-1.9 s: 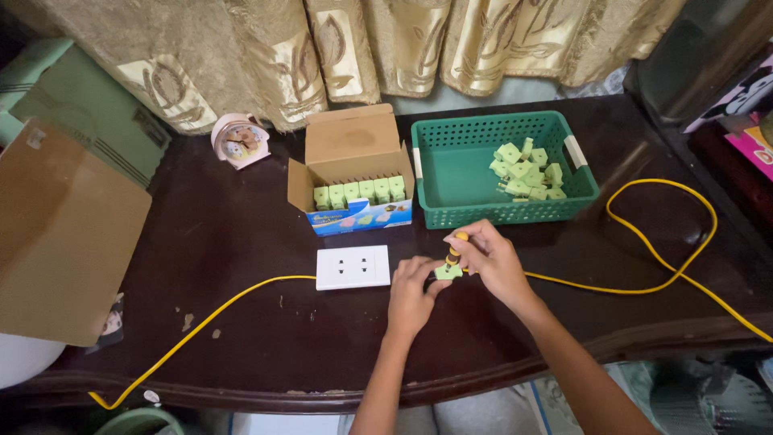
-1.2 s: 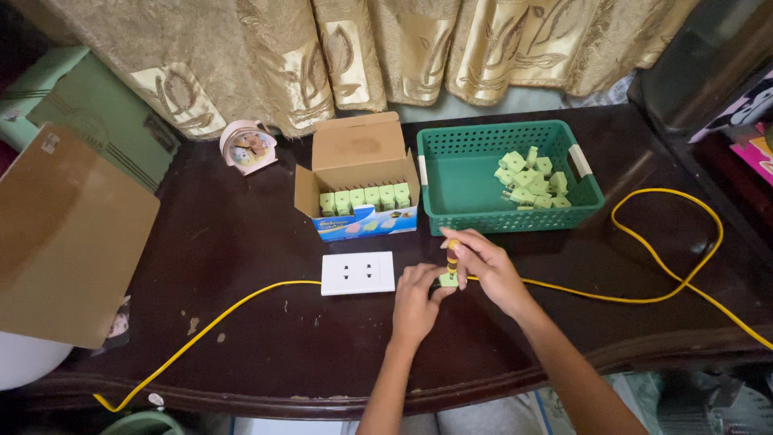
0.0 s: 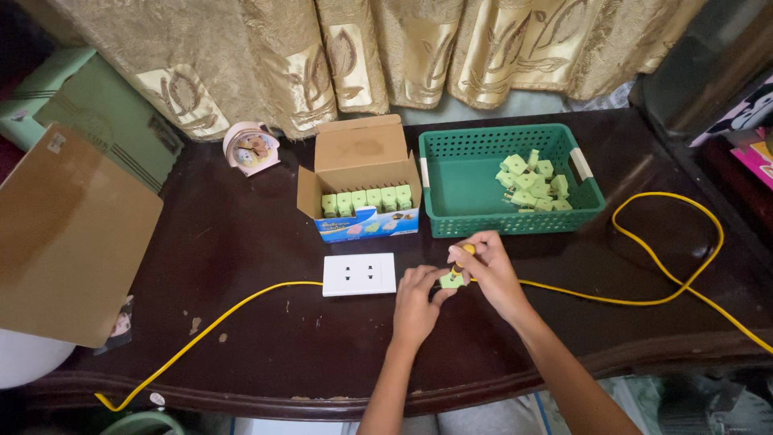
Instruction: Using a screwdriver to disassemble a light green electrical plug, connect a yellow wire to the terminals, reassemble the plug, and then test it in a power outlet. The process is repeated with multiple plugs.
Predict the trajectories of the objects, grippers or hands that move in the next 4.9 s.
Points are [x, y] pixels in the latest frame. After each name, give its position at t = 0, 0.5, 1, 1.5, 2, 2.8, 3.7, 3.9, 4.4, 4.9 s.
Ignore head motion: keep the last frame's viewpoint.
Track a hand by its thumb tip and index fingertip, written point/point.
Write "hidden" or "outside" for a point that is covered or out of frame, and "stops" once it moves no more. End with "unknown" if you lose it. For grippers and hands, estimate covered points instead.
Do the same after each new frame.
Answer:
right hand: [456, 249]/[465, 240] [476, 235]/[464, 225] [471, 243]/[459, 231] [463, 245]/[463, 245] [467, 246]/[462, 232] [461, 253]/[465, 238] [466, 246]/[463, 238] [466, 245]/[463, 237] [466, 250]/[454, 239] [468, 247]/[459, 233]

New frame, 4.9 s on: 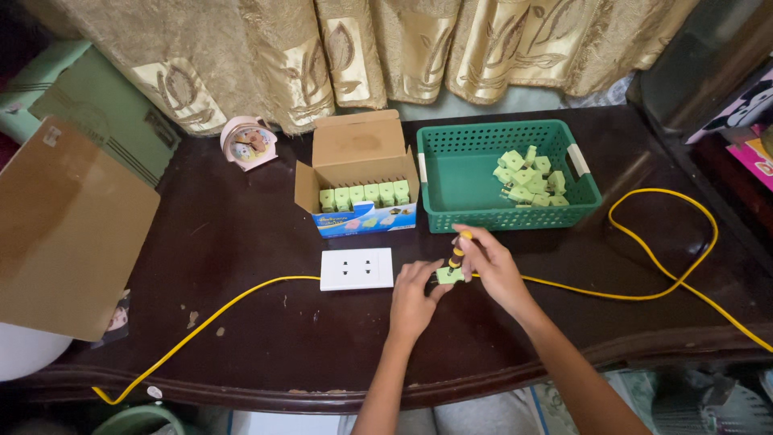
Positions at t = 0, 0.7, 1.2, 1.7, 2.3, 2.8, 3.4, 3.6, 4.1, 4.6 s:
yellow and maroon screwdriver: [458, 254] [460, 253] [455, 252] [459, 255] [462, 253] [471, 258] [482, 249] [492, 251] [494, 259] [493, 261]
light green plug: [449, 275] [449, 275] [449, 275] [450, 276] [449, 275] [452, 297] stops
left hand: [451, 287]/[443, 262] [451, 287]/[444, 262] [450, 286]/[444, 262] [451, 287]/[444, 262] [450, 286]/[443, 260] [452, 310]/[443, 278] [469, 302]/[449, 272] [465, 309]/[450, 277] [452, 310]/[448, 290] [450, 311]/[446, 293]
right hand: [465, 241]/[456, 227] [462, 242]/[460, 231] [466, 242]/[456, 220] [466, 240]/[456, 229] [465, 242]/[462, 229] [483, 239]/[480, 238] [500, 240]/[499, 237] [508, 258]/[511, 245] [503, 271]/[506, 254] [469, 303]/[476, 296]

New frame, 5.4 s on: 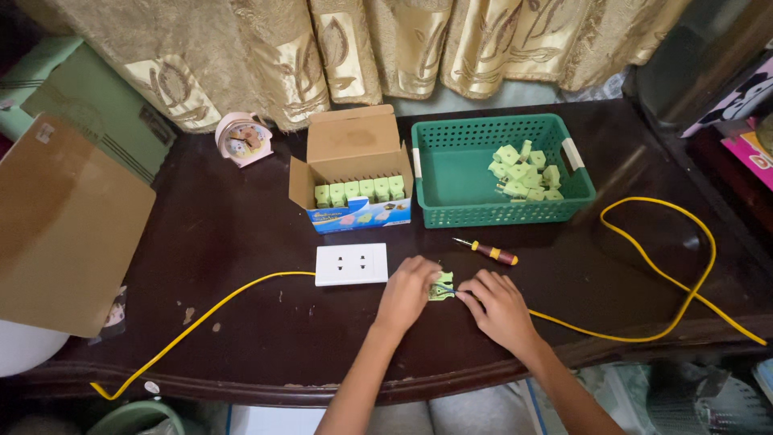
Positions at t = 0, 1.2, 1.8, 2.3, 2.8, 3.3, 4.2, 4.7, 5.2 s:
yellow and maroon screwdriver: [488, 251] [488, 251] [488, 251] [488, 251] [488, 251] [488, 251] [488, 251] [480, 255] [455, 280]
small metal plug pin: hidden hidden hidden hidden hidden hidden [420, 287] [420, 280] [419, 267]
left hand: [438, 276]/[439, 276] [442, 313]/[437, 270] [440, 297]/[438, 287] [427, 292]/[427, 294] [415, 292]/[416, 293] [419, 292]/[409, 280] [416, 286]/[418, 291] [414, 286]/[414, 276] [415, 277]/[415, 265]
right hand: [460, 295]/[461, 292] [467, 291]/[468, 291] [465, 292]/[463, 289] [468, 291]/[464, 287] [469, 293]/[466, 285] [470, 294]/[467, 285] [488, 267]/[488, 265] [477, 263]/[485, 252] [450, 291]/[453, 272]

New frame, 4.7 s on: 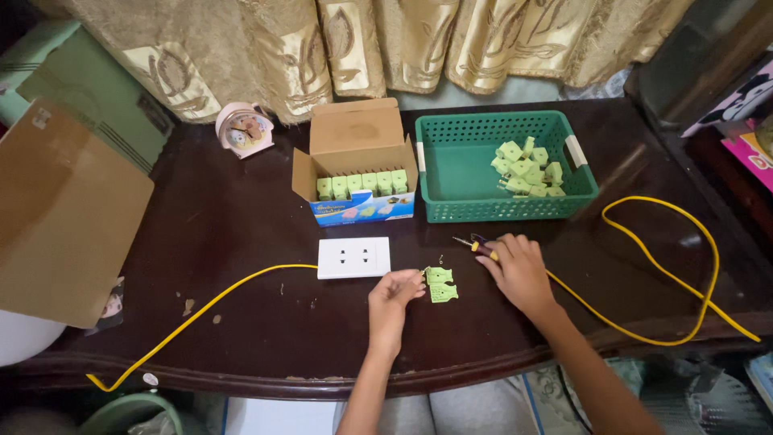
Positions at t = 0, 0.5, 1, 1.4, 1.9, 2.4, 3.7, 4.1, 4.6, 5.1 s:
yellow and maroon screwdriver: [483, 250] [459, 275] [456, 274] [459, 280] [460, 281] [457, 281] [459, 281] stops
left hand: [417, 281]/[417, 271] [417, 272]/[417, 260] [421, 272]/[421, 261] [428, 280]/[428, 269] [430, 282]/[429, 271] [428, 286]/[428, 274] stops
right hand: [479, 258]/[488, 247] [453, 286]/[455, 267] [450, 283]/[451, 269] [449, 289]/[459, 273] [445, 291]/[453, 269] [451, 286]/[453, 271] [454, 284]/[453, 275] [451, 293]/[455, 269] [452, 288]/[456, 280] [451, 292]/[454, 271]

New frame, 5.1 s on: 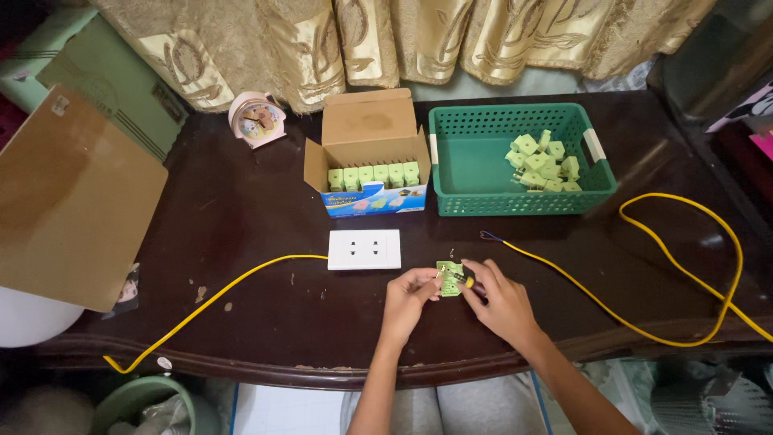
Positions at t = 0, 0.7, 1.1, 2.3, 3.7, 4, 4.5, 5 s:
small metal plug pin: [440, 273] [439, 275] [439, 275] [437, 277] [437, 294] stops
left hand: [441, 283]/[440, 274] [441, 283]/[440, 274] [441, 283]/[441, 273] [438, 282]/[440, 273] [422, 282]/[422, 277] [426, 272]/[420, 279] [429, 271]/[428, 266] [434, 276]/[432, 268]

